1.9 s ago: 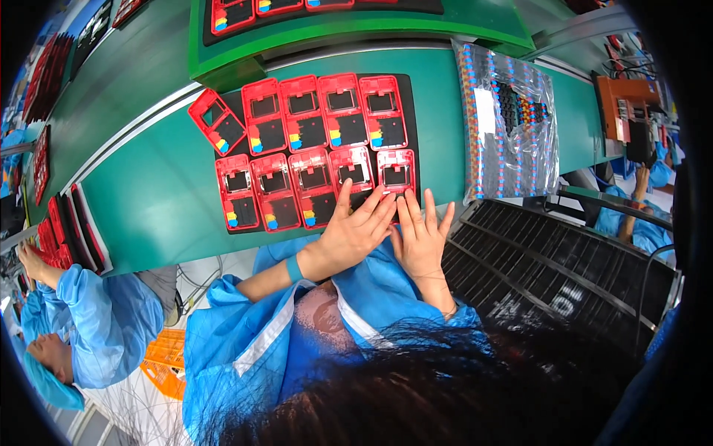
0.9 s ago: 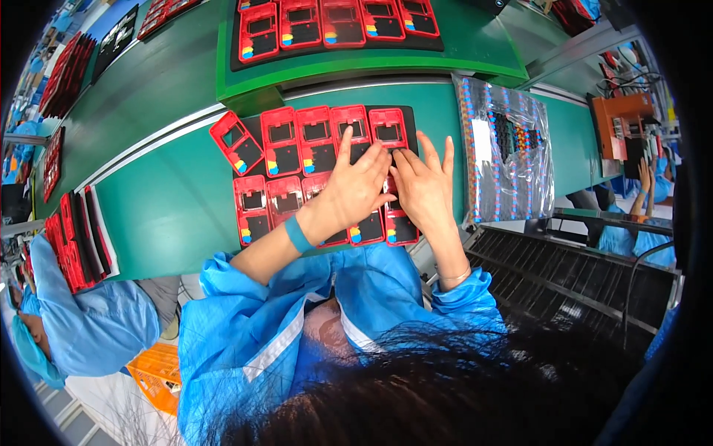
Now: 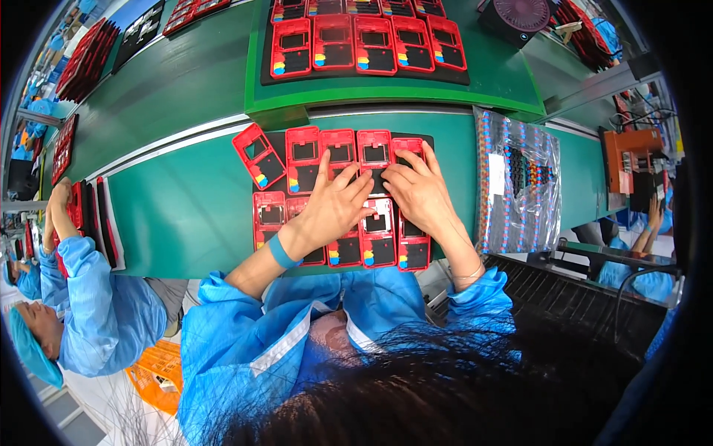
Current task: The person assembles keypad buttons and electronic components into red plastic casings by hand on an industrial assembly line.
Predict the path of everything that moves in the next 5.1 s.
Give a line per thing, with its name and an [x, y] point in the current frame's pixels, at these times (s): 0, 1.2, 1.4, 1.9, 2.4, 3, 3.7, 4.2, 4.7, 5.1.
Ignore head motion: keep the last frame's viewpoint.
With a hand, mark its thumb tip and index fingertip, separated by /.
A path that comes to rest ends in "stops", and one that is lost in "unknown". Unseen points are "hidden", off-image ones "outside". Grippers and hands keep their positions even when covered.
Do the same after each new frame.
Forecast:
red plastic casing: [258, 156] [258, 156] [259, 153] [265, 164] [273, 166] stops
left hand: [371, 213]/[368, 181] [325, 211]/[326, 181] [282, 187]/[285, 162] [274, 199]/[281, 185] [269, 207]/[272, 192] [272, 202]/[272, 184] [277, 265]/[287, 246] [271, 263]/[273, 247] [266, 264]/[272, 247] [269, 263]/[268, 252]
right hand: [389, 186]/[389, 178] [354, 184]/[347, 173] [324, 193]/[317, 182] [308, 190]/[302, 179] [299, 193]/[291, 182] [300, 200]/[290, 189] [312, 263]/[296, 249] [308, 266]/[291, 249] [303, 277]/[291, 264] [338, 264]/[333, 252]

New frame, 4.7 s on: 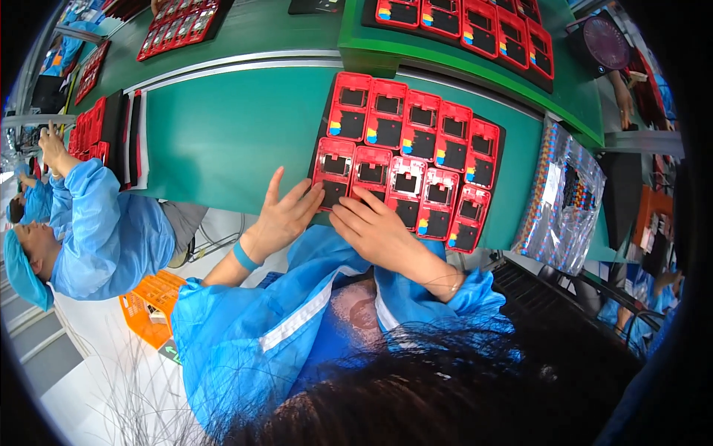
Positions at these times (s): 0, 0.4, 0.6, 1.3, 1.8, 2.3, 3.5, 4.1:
left hand: [308, 211]/[320, 194] [311, 210]/[314, 199] [313, 209]/[315, 199] [312, 211]/[315, 202] [320, 213]/[319, 199] [379, 237]/[391, 215] [407, 222]/[418, 196] [436, 186]/[439, 148]
right hand: [348, 232]/[339, 216] [388, 226]/[387, 213] [364, 216]/[354, 197] [329, 206]/[321, 189] [337, 209]/[328, 188] [412, 231]/[417, 215] [456, 234]/[469, 210] [453, 176]/[468, 157]

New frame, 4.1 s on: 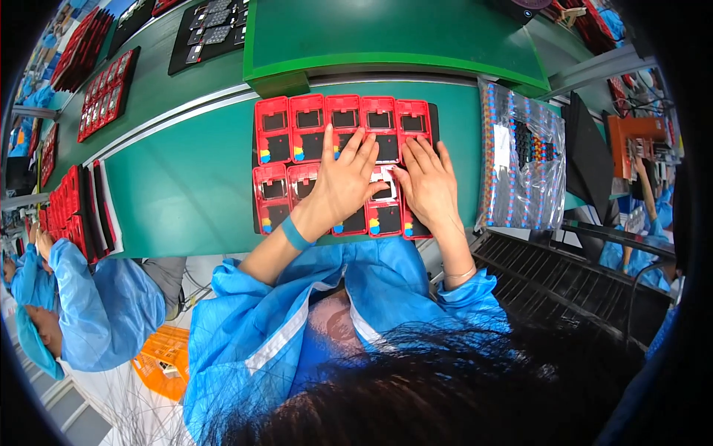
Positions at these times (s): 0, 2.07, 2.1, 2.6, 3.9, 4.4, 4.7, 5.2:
left hand: [381, 183]/[374, 146] [346, 169]/[333, 136] [346, 168]/[333, 136] [349, 163]/[335, 133] [275, 186]/[269, 167] [284, 178]/[274, 158] [276, 175]/[273, 156] [272, 237]/[271, 215]
right hand: [395, 168]/[406, 146] [423, 169]/[422, 145] [423, 168]/[422, 146] [428, 173]/[434, 158] [317, 162]/[307, 147] [311, 168]/[300, 149] [285, 166]/[275, 144] [308, 236]/[282, 197]

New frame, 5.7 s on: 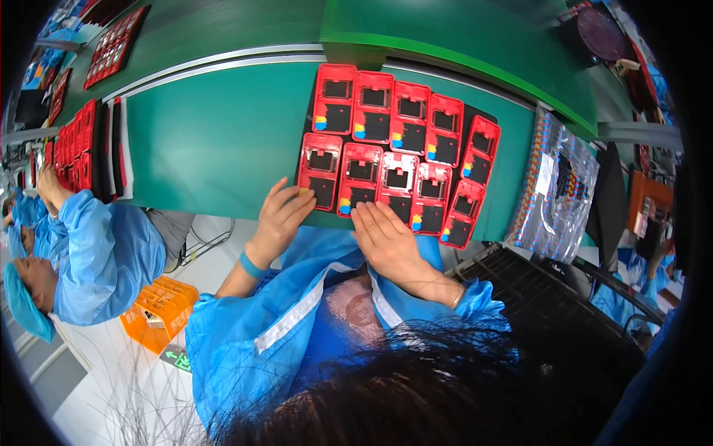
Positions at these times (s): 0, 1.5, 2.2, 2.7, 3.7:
black foam tray of red casings: [400, 154] [400, 154] [395, 151] [423, 175] outside
red plastic casing: [334, 99] [334, 99] [332, 100] [351, 105] outside
left hand: [302, 213]/[314, 199] [408, 236]/[428, 212] [306, 168]/[291, 134] [316, 204]/[291, 143] outside
right hand: [360, 235]/[355, 212] [428, 244]/[456, 227] [452, 211]/[486, 196] [494, 234]/[516, 207] [528, 30]/[526, 27]

